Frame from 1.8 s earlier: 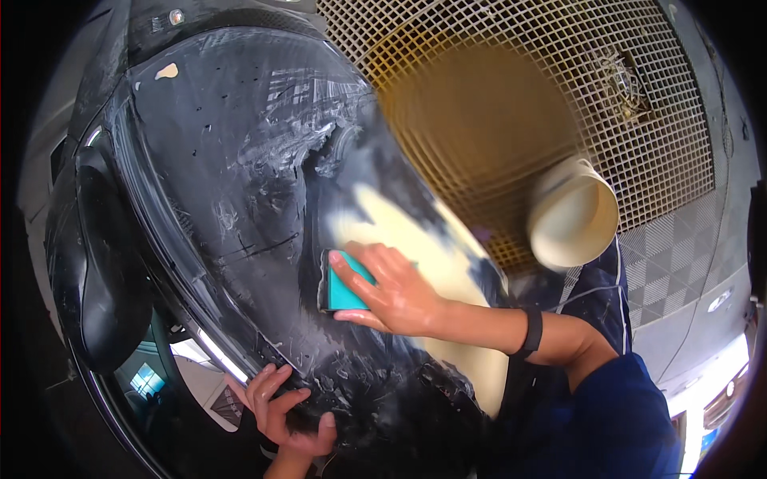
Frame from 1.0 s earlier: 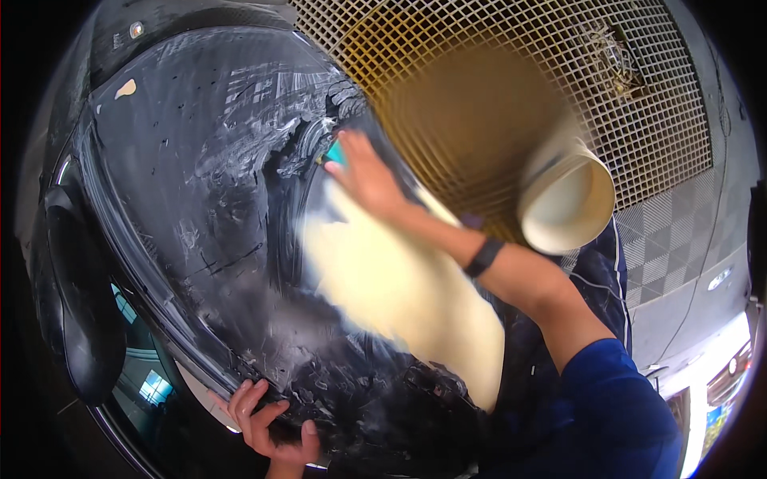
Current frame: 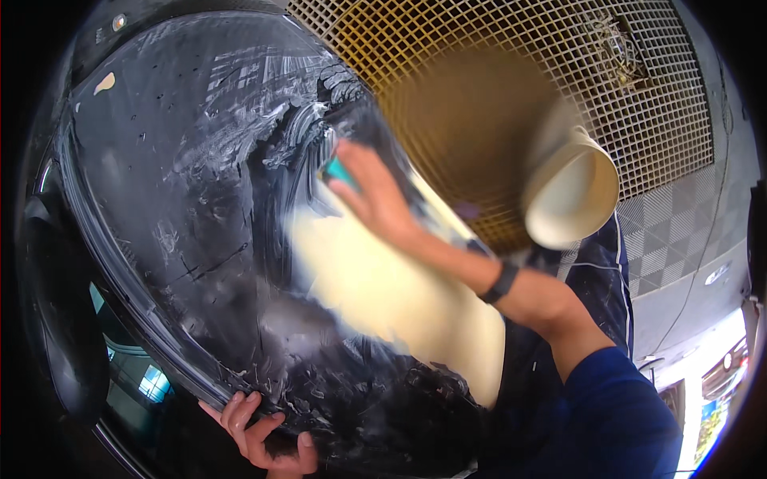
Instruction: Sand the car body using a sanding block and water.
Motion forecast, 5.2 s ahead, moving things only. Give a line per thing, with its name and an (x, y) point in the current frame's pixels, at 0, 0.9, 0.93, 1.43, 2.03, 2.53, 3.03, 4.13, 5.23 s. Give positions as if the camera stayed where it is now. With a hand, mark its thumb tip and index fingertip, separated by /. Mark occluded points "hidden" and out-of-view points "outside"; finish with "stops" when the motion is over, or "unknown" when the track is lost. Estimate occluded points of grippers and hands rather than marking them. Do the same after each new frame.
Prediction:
teal sanding block: (339, 172) (343, 182) (346, 150) (358, 148) (343, 193) (371, 124) (379, 113) (355, 351) (379, 352)
black and yellow sandpaper sheet: hidden hidden hidden hidden hidden hidden hidden (322, 362) (354, 358)
left hand: (304, 433)/(275, 423) (312, 415)/(279, 405) (313, 421)/(279, 410) (315, 423)/(283, 412) (313, 424)/(278, 412) (311, 422)/(280, 409) (309, 426)/(284, 413) (306, 423)/(274, 413) (304, 413)/(278, 404)
right hand: (333, 188)/(340, 157) (336, 197)/(338, 159) (332, 185)/(337, 147) (346, 181)/(356, 150) (336, 193)/(346, 161) (359, 142)/(370, 122) (363, 142)/(378, 123) (369, 388)/(331, 333) (380, 377)/(362, 309)

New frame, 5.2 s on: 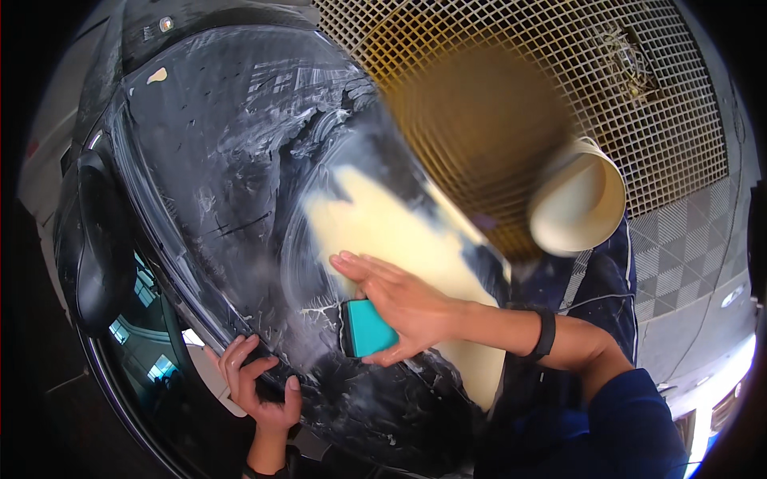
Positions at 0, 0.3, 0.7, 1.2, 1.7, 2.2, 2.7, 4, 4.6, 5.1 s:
teal sanding block: (370, 327) (444, 233) (533, 248) (577, 246) (592, 246) (553, 224) (576, 215) (557, 226) (564, 221) (570, 215)
cream plastic bucket: (578, 199) (578, 199) (578, 199) (582, 209) (588, 208) (567, 201) (570, 184) stops
left hand: (294, 375)/(272, 365) (291, 373)/(271, 363) (294, 358)/(255, 327) (360, 234)/(322, 171) (368, 232)/(346, 177) (273, 362)/(228, 320) (257, 369)/(199, 324) unknown
right hand: (369, 352)/(358, 285) (438, 250)/(440, 210) (521, 239)/(526, 230) (569, 237)/(564, 228) (582, 238)/(579, 226) (545, 232)/(560, 213) (557, 212)/(584, 189) (546, 208)/(548, 209) (555, 197)/(555, 196) (576, 201)/(575, 192)

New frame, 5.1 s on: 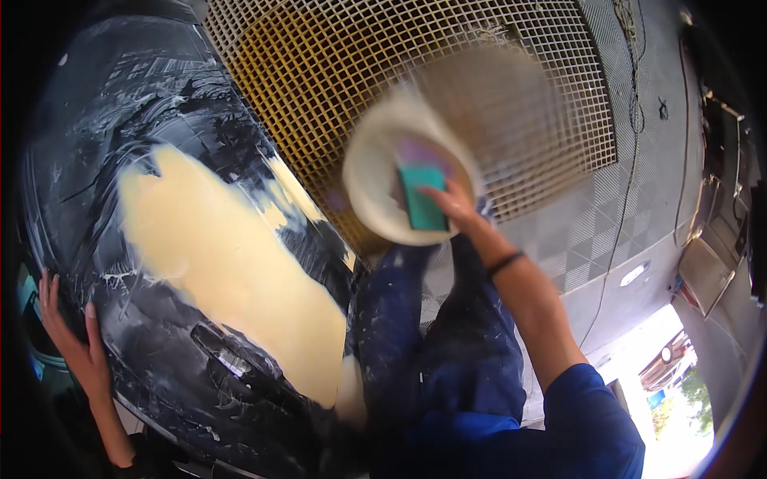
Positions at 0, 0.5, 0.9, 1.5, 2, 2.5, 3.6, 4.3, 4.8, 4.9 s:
teal sanding block: (423, 198) (438, 230) (426, 210) (426, 190) (426, 207) (396, 187) (392, 165) (416, 172) (412, 188) (412, 189)
purple sandpaper sheet: (422, 156) (396, 187) (365, 179) (345, 196) (360, 194) (362, 179) (346, 119) (328, 139) (383, 155) (383, 158)
black and yellow sandpaper sheet: hidden (428, 225) (413, 203) (413, 196) (416, 200) (394, 194) hidden hidden hidden (554, 93)
left hand: (81, 301)/(55, 269) (369, 207)/(351, 184) (359, 192)/(359, 180) (347, 203)/(347, 187) (356, 201)/(356, 187) (379, 189)/(381, 173) (341, 135)/(341, 132) (319, 132)/(320, 117) (389, 173)/(398, 163) (393, 177)/(404, 167)
right hand: (428, 182)/(430, 175) (447, 216)/(426, 192) (438, 197)/(421, 184) (436, 174)/(419, 179) (428, 178)/(423, 168) (417, 159)/(402, 149) (413, 172)/(433, 160) (429, 173)/(452, 149) (402, 184)/(443, 145) (402, 183)/(444, 146)

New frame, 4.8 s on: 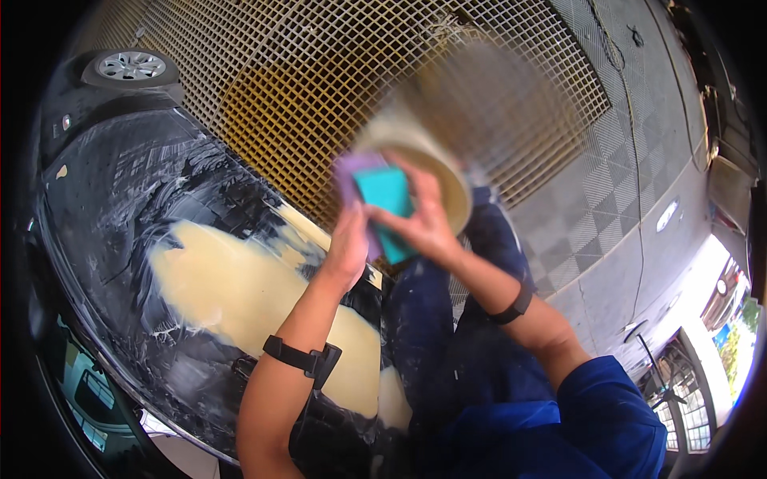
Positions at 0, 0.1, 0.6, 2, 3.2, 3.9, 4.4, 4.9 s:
teal sanding block: (386, 206) (388, 206) (378, 207) hidden (366, 316) (341, 294) (324, 279) (372, 363)
purple sandpaper sheet: (354, 186) (353, 188) (355, 191) hidden (357, 315) (332, 295) (315, 281) (360, 362)
left hand: (361, 199)/(372, 187) (365, 202)/(377, 189) (356, 195)/(381, 186) (198, 446)/(163, 432) (203, 441)/(169, 424) unknown
right hand: (374, 206)/(402, 158) (375, 205)/(406, 158) (374, 207)/(390, 168) (398, 192)/(409, 177) (361, 324)/(360, 296) (392, 171)/(404, 167) (321, 292)/(321, 264) (366, 373)/(364, 343)

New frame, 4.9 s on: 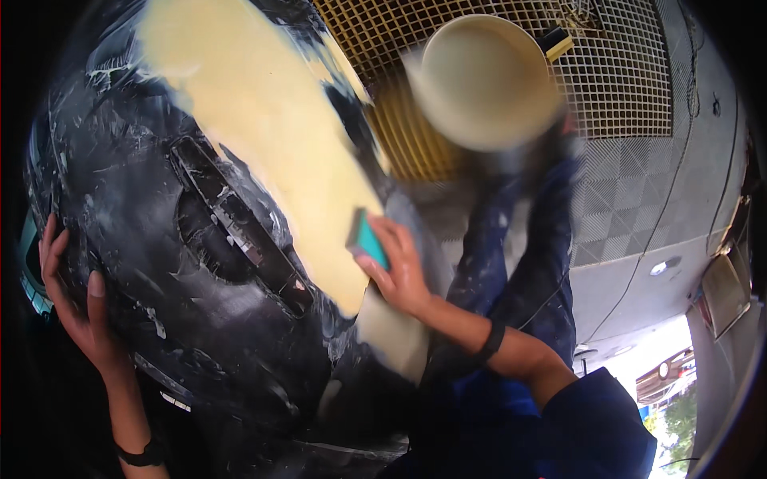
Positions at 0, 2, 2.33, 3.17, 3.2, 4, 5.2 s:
teal sanding block: (370, 242) hidden (383, 140) (358, 122) (353, 113) (349, 260) (308, 190)
purple sandpaper sheet: (356, 235) hidden (373, 137) (344, 122) (340, 115) (325, 258) (282, 187)
right hand: (357, 254)/(371, 211) (464, 73)/(477, 74) (376, 156)/(389, 132) (341, 164)/(356, 121) (340, 132)/(356, 96) (335, 299)/(335, 238) (286, 219)/(292, 150)

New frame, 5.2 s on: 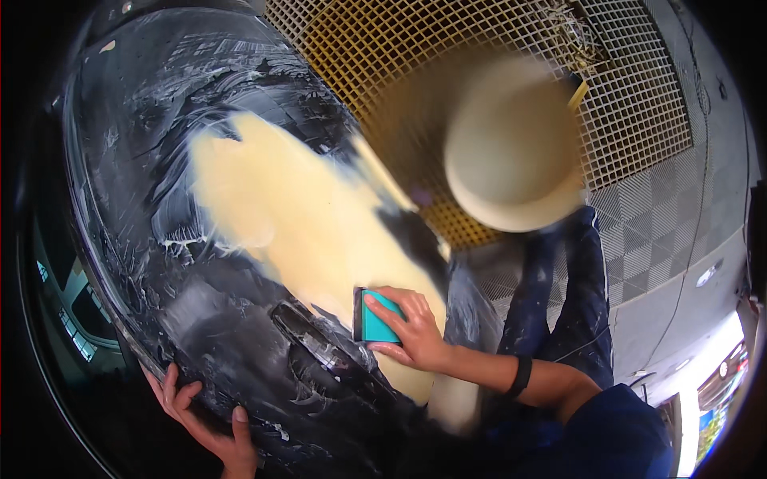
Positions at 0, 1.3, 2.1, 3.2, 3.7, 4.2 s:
teal sanding block: (381, 316) (454, 200) (313, 194) (225, 92) (191, 203) (412, 151)
purple sandpaper sheet: (358, 315) (438, 196) (296, 192) (211, 99) (167, 209) (399, 150)
left hand: (238, 407)/(192, 385) (242, 414)/(193, 393) (258, 419)/(213, 392) (271, 421)/(232, 399) (265, 422)/(227, 403) (246, 414)/(215, 406)
right hand: (364, 338)/(363, 285) (449, 201)/(461, 176) (302, 222)/(306, 167) (214, 118)/(226, 72) (200, 251)/(163, 185) (415, 154)/(420, 140)

